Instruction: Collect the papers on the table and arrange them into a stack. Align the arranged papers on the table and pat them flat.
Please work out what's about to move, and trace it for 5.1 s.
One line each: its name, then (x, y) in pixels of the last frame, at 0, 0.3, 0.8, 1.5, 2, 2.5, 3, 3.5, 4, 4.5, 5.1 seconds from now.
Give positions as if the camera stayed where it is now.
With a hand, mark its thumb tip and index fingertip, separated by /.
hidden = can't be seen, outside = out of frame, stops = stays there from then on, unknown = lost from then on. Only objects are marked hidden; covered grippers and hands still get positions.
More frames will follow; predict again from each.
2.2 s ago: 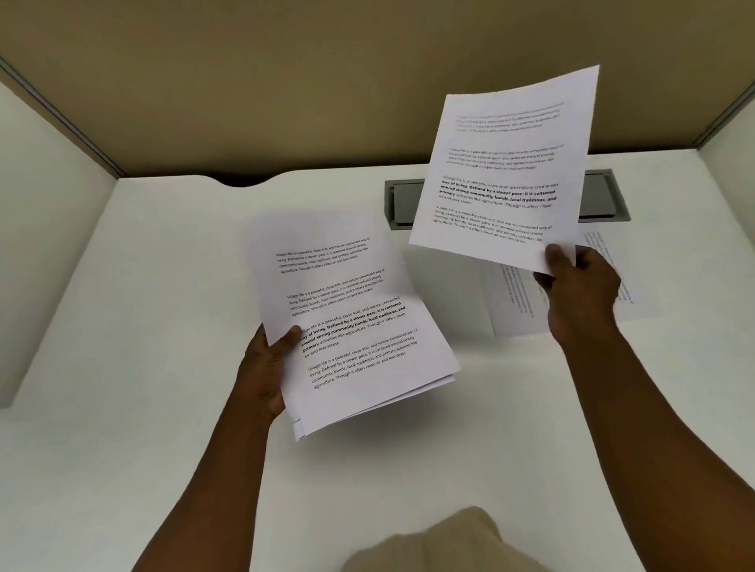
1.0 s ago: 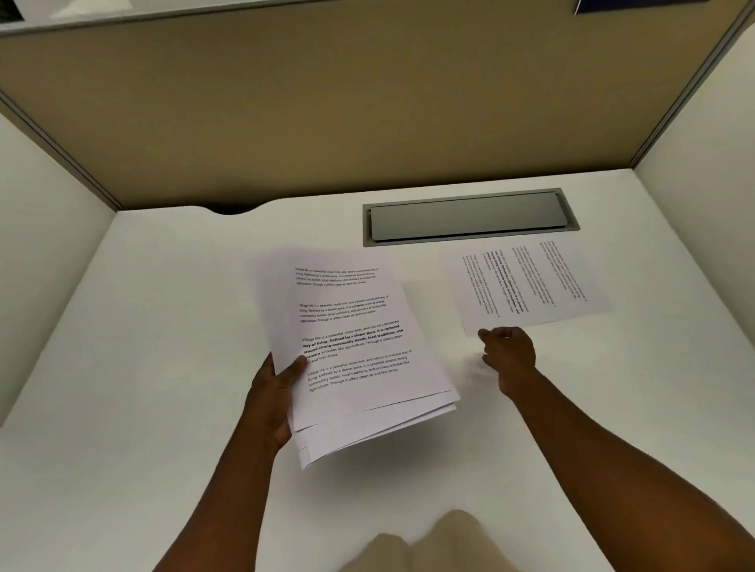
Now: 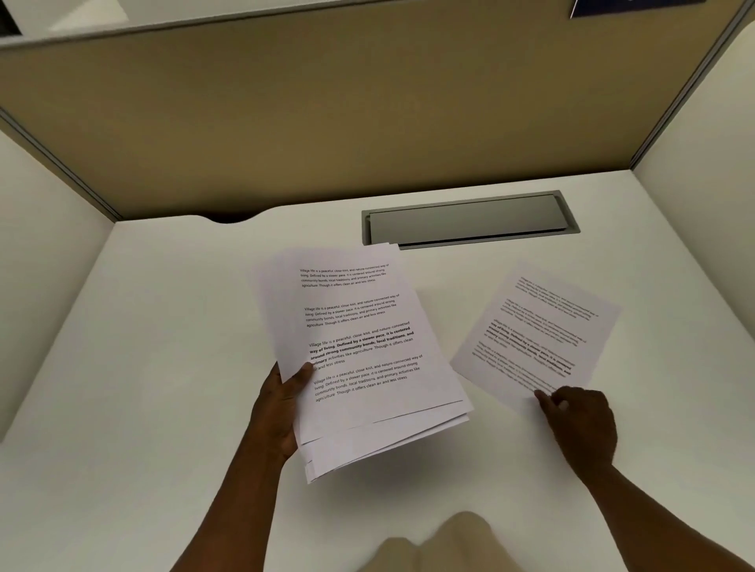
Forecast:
stack of printed papers: (357, 354) (358, 358) (352, 364) (364, 371) (397, 389) (401, 300) (400, 341) (398, 337) (401, 329) stops
printed paper sheet: (537, 337) (542, 351) (521, 321) (406, 310) hidden hidden hidden hidden hidden hidden hidden
left hand: (315, 368)/(309, 345) (313, 375)/(308, 351) (305, 381)/(302, 355) (318, 377)/(316, 354) (351, 393)/(348, 374) (342, 354)/(340, 323) (336, 358)/(324, 314) (349, 332)/(343, 312) (341, 329)/(335, 299) (332, 302)/(325, 259) (334, 308)/(336, 274)
right hand: (539, 397)/(553, 407) (549, 414)/(610, 415) (568, 358)/(573, 362) (484, 346)/(478, 344) (457, 394)/(449, 382) (466, 350)/(457, 307) (466, 349)/(460, 316) (453, 336)/(450, 306) (458, 326)/(456, 294) (461, 264)/(465, 277) (475, 260)/(460, 282)

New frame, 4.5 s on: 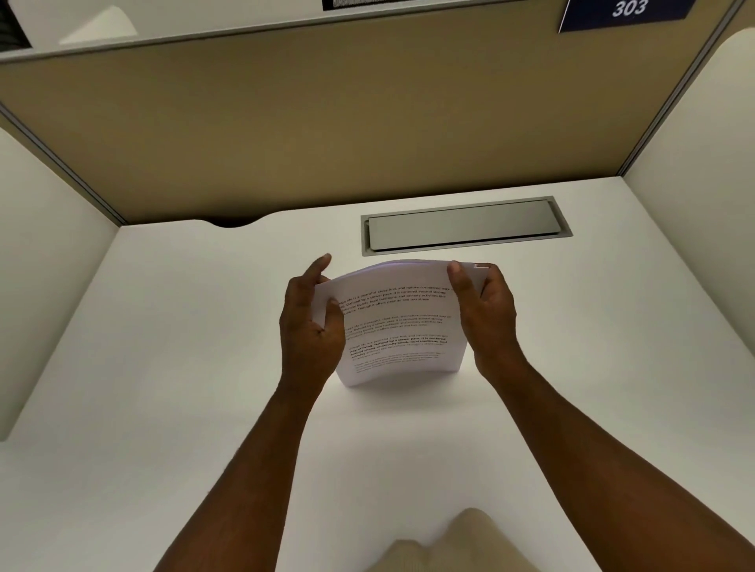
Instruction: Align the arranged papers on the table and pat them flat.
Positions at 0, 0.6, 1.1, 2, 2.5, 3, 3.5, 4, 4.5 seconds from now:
stack of printed papers: (398, 321) (398, 322) (393, 326) (390, 324) (401, 356) (390, 370) (398, 360) (385, 344) (387, 327)
left hand: (332, 298)/(326, 257) (333, 304)/(335, 272) (343, 325)/(342, 305) (348, 337)/(344, 319) (351, 358)/(355, 332) (344, 359)/(351, 332) (349, 342)/(345, 327) (316, 345)/(310, 328) (316, 344)/(311, 326)
right hand: (454, 261)/(459, 275) (468, 258)/(454, 279) (441, 321)/(437, 301) (440, 328)/(434, 309) (452, 328)/(443, 318) (458, 321)/(477, 295) (449, 313)/(441, 306) (458, 316)/(451, 303) (457, 324)/(457, 306)

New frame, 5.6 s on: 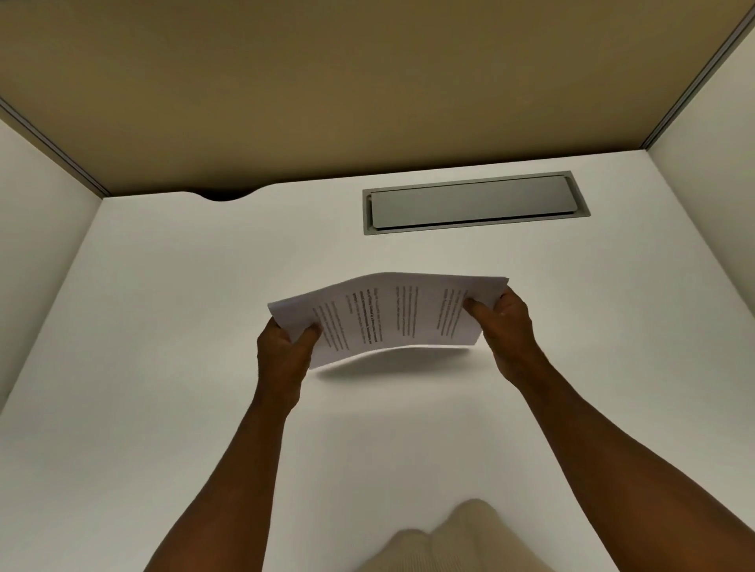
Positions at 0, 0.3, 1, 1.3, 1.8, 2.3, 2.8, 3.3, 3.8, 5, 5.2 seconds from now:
stack of printed papers: (390, 314) (388, 317) (395, 305) (398, 318) (399, 319) (396, 317) (396, 315) (394, 319) (392, 326) (411, 301) (406, 304)
left hand: (316, 325)/(305, 306) (320, 331)/(311, 316) (320, 322)/(314, 303) (328, 335)/(322, 316) (303, 297)/(302, 325) (328, 318)/(317, 309) (319, 323)/(317, 307) (323, 335)/(317, 318) (322, 310)/(327, 295) (353, 314)/(345, 277) (358, 313)/(354, 288)
right hand: (466, 300)/(470, 286) (460, 307)/(464, 294) (467, 290)/(473, 280) (466, 307)/(471, 295) (488, 279)/(490, 312) (465, 301)/(474, 293) (472, 307)/(473, 296) (464, 322)/(465, 303) (482, 295)/(515, 257) (457, 289)/(446, 270) (457, 286)/(448, 269)

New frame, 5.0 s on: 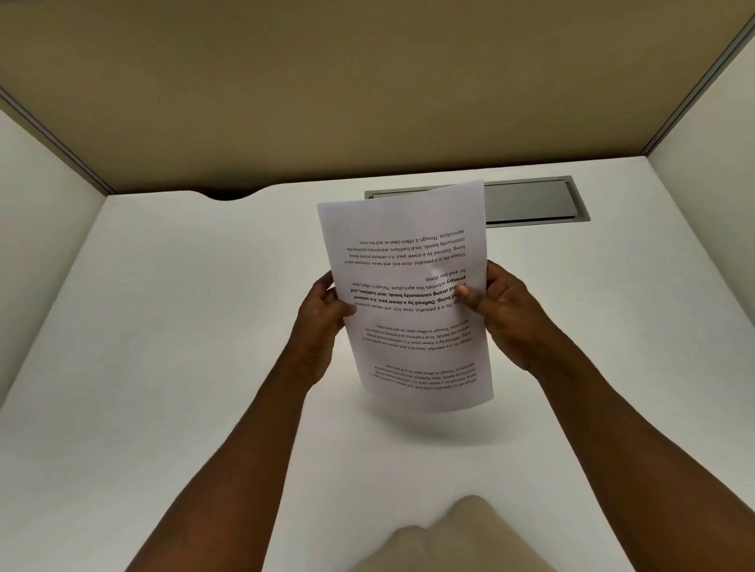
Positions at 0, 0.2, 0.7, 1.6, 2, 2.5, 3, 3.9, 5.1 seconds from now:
stack of printed papers: (412, 301) (407, 303) (401, 286) (403, 298) (401, 311) (402, 292) (397, 300) (402, 311) (402, 323)
left hand: (354, 313)/(347, 277) (359, 312)/(356, 288) (352, 289)/(344, 269) (355, 304)/(355, 290) (367, 278)/(366, 279) (315, 293)/(257, 240) (311, 296)/(304, 281) (325, 320)/(318, 306) (346, 298)/(353, 286)
right hand: (458, 289)/(447, 271) (457, 286)/(449, 270) (451, 282)/(453, 258) (451, 300)/(452, 277) (443, 266)/(462, 196) (468, 256)/(462, 254) (475, 280)/(478, 265) (479, 309)/(479, 289) (455, 293)/(490, 226)

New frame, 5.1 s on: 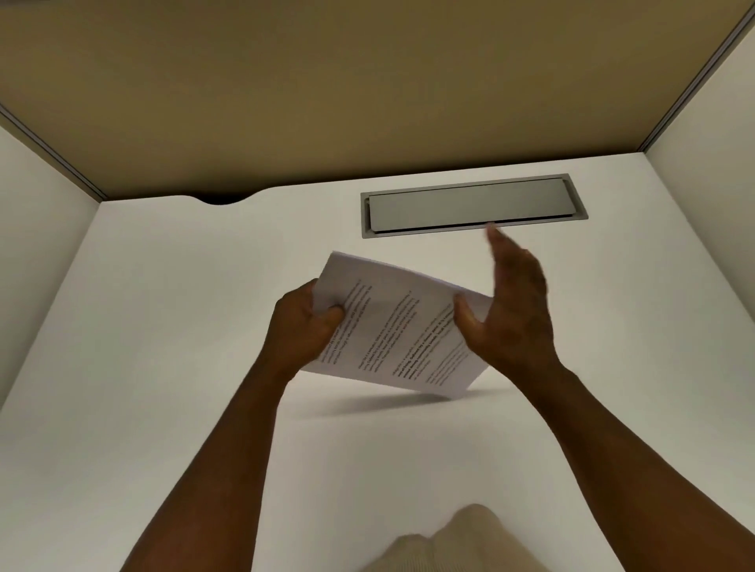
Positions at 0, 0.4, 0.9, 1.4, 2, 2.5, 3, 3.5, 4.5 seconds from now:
stack of printed papers: (399, 329) (412, 335) (404, 283) (399, 306) (397, 312) (392, 337) (333, 341) (235, 290) (190, 259)
left hand: (341, 305)/(348, 292) (350, 305)/(323, 255) (336, 307)/(334, 291) (343, 327)/(336, 300) (353, 332)/(344, 307) (343, 344)/(343, 317) (280, 349)/(286, 328) (169, 320)/(191, 309) (144, 269)/(148, 269)
right hand: (451, 298)/(486, 230) (437, 305)/(434, 296) (462, 270)/(456, 256) (453, 308)/(452, 287) (446, 322)/(443, 298) (442, 313)/(443, 301) (392, 331)/(383, 319) (290, 289)/(283, 283) (227, 259)/(230, 256)

